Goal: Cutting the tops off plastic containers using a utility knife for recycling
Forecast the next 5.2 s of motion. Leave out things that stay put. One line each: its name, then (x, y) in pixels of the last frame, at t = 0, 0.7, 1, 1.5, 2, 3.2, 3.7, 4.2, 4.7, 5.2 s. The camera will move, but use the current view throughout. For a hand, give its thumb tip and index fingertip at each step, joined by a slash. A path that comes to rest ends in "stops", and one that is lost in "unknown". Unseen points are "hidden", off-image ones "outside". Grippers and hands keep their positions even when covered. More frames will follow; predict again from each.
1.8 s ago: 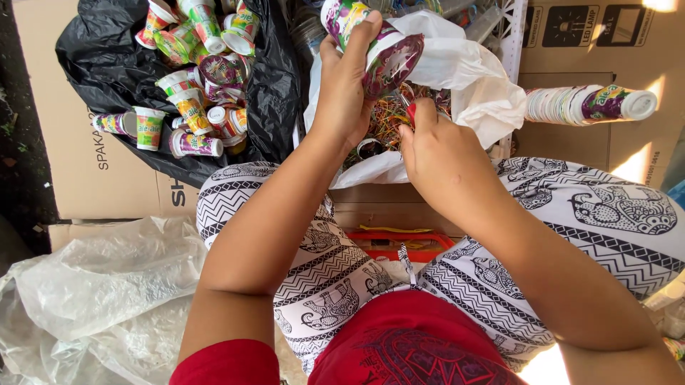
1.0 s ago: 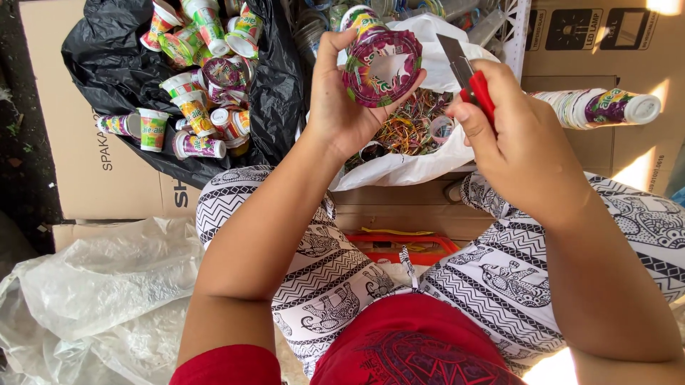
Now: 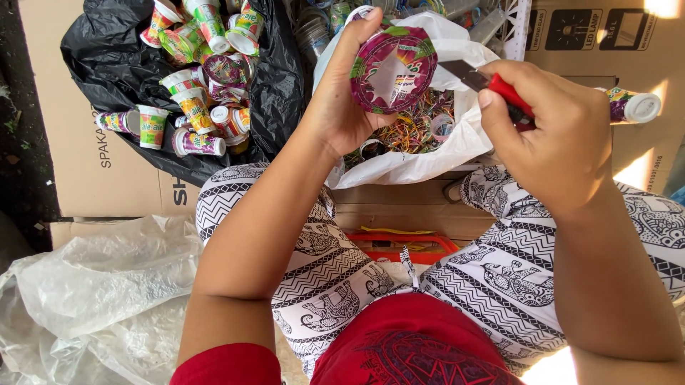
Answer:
purple plastic drink cup: (390, 64) (386, 58) (410, 79) (403, 71) (395, 62) (396, 62) (395, 57) (389, 53) (395, 59) (390, 60)
red utility knife: (501, 91) (507, 95) (491, 100) (495, 92) (495, 98) (487, 104) (467, 99) (450, 98) (455, 84) (444, 86)
left hand: (366, 18)/(402, 41) (376, 24)/(366, 25) (394, 35)/(419, 63) (380, 26)/(403, 38) (380, 29)/(386, 37) (392, 40)/(383, 38) (393, 37)/(376, 43) (381, 28)/(369, 32) (373, 28)/(388, 43) (374, 28)/(399, 48)
right hand: (490, 95)/(485, 73) (467, 102)/(482, 89) (451, 95)/(454, 90) (493, 79)/(488, 76) (480, 93)/(485, 88) (476, 97)/(481, 98) (454, 98)/(463, 93) (443, 98)/(456, 94) (447, 80)/(462, 70) (438, 82)/(453, 76)

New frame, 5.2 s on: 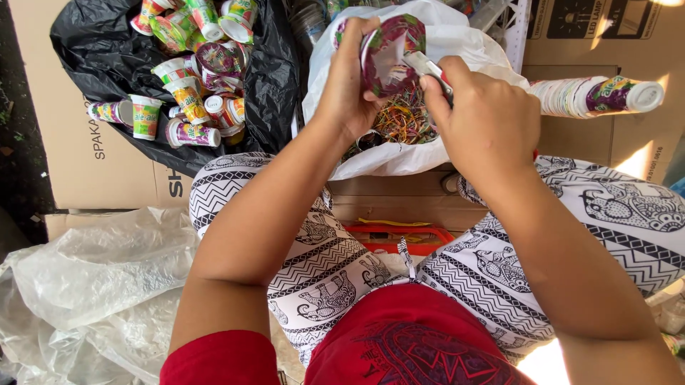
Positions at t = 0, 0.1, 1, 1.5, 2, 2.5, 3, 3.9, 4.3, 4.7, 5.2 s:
purple plastic drink cup: (385, 53) (382, 54) (386, 51) (379, 52) (373, 48) (379, 35) (407, 48) (399, 45) (358, 25) (365, 26) (392, 89)
red utility knife: (440, 79) (440, 86) (437, 91) (429, 96) (423, 96) (445, 81) (464, 90) (461, 90) (479, 86) (488, 86) (493, 108)
left hand: (369, 21)/(395, 41) (364, 22)/(382, 39) (359, 21)/(373, 35) (347, 27)/(368, 34) (341, 30)/(353, 26) (349, 24)/(334, 4) (396, 21)/(396, 22) (385, 22)/(355, 17) (337, 2)/outside (317, 1)/(319, 4) (356, 53)/(397, 66)
right hand: (433, 75)/(449, 69) (431, 84)/(448, 77) (419, 87)/(438, 85) (410, 95)/(427, 92) (402, 99)/(413, 97) (427, 81)/(437, 87) (445, 91)/(461, 84) (427, 86)/(461, 112) (446, 82)/(487, 113) (459, 96)/(499, 77) (475, 121)/(492, 73)

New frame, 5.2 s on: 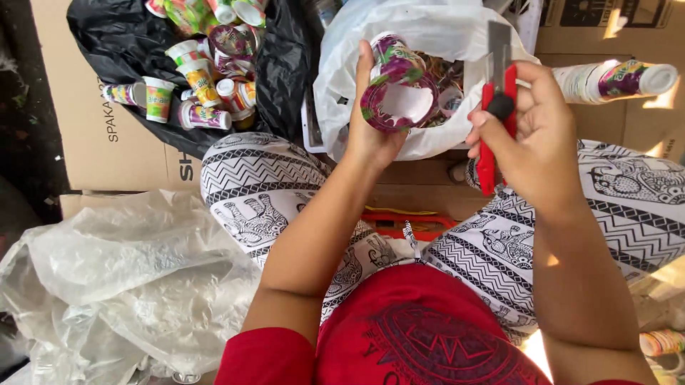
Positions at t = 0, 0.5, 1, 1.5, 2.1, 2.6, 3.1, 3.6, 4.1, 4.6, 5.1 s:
purple plastic drink cup: (397, 86) (415, 104) (408, 114) (410, 79) (392, 29) (404, 3) outside outside outside outside (380, 1)
red utility knife: (496, 107) (471, 126) (453, 151) (455, 127) (483, 78) (491, 102) (475, 57) (460, 37) (471, 34) (464, 35) (463, 39)
left hand: (363, 49)/(403, 62) (384, 68)/(420, 78) (394, 72)/(416, 82) (341, 58)/(422, 56) (348, 0)/outside outside outside outside outside outside outside
right hand: (477, 119)/(496, 72) (446, 130)/(457, 110) (440, 139)/(440, 125) (440, 90)/(438, 86) (481, 9)/(459, 14) (463, 124)/(465, 100) (462, 63)/(480, 37) (451, 39)/(463, 11) (455, 42)/(471, 8) stops

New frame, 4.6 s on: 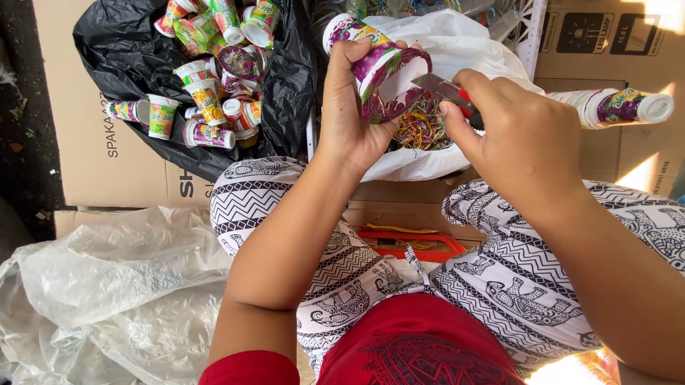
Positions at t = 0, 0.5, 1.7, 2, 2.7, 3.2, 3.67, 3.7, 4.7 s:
red utility knife: (460, 98) (459, 102) (453, 109) (450, 110) (461, 101) (453, 108) (452, 109) (451, 109) (440, 111)
left hand: (361, 43)/(395, 40) (357, 45)/(397, 41) (336, 48)/(372, 30) (334, 54)/(372, 32) (358, 34)/(365, 26) (351, 35)/(363, 31) (349, 33)/(370, 34) (348, 31)/(373, 38) (342, 42)/(366, 36)
right hand: (454, 103)/(465, 76) (453, 103)/(466, 79) (440, 109)/(453, 82) (436, 110)/(451, 84) (446, 98)/(460, 75) (440, 108)/(453, 79) (438, 111)/(452, 81) (439, 111)/(454, 81) (425, 114)/(437, 94)

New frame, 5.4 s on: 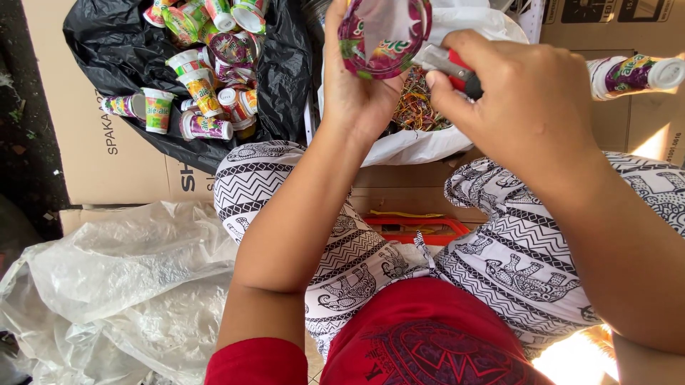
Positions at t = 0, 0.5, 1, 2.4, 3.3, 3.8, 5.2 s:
red utility knife: (455, 71) (471, 56) (457, 70) (457, 72) (443, 79) (437, 81) (429, 76)
left hand: (344, 7)/(376, 1) outside (355, 5)/(381, 7) (359, 1)/(380, 3) (348, 5)/(370, 3) (350, 10)/(374, 8) (329, 9)/outside
right hand: (441, 73)/(457, 45) (459, 60)/(468, 22) (447, 68)/(458, 35) (446, 68)/(461, 43) (428, 78)/(446, 50) (416, 84)/(434, 55) (412, 88)/(416, 62)

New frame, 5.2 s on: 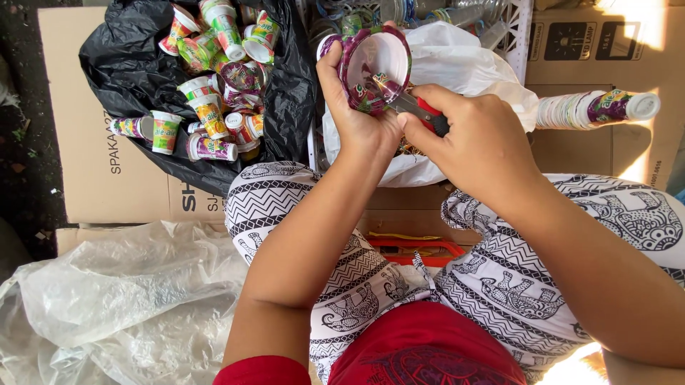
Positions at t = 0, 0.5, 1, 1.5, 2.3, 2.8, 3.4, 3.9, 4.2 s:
purple plastic drink cup: (371, 68) (380, 66) (390, 71) (379, 74) (378, 69) (379, 74) (372, 69) (369, 71) (366, 70)
red utility knife: (424, 111) (453, 107) (455, 98) (442, 102) (443, 93) (443, 97) (440, 100) (437, 104) (435, 104)
left hand: (332, 50)/(358, 39) (344, 53)/(352, 29) (365, 34)/(376, 37) (354, 39)/(369, 34) (351, 38)/(371, 35) (352, 44)/(373, 37) (341, 42)/(361, 31) (339, 45)/(365, 33) (332, 48)/(369, 19)
right hand: (409, 122)/(413, 99) (434, 111)/(447, 91) (440, 101)/(455, 82) (428, 101)/(442, 77) (431, 90)/(450, 63) (430, 95)/(442, 69) (425, 103)/(440, 76) (423, 109)/(436, 79) (420, 108)/(434, 78)

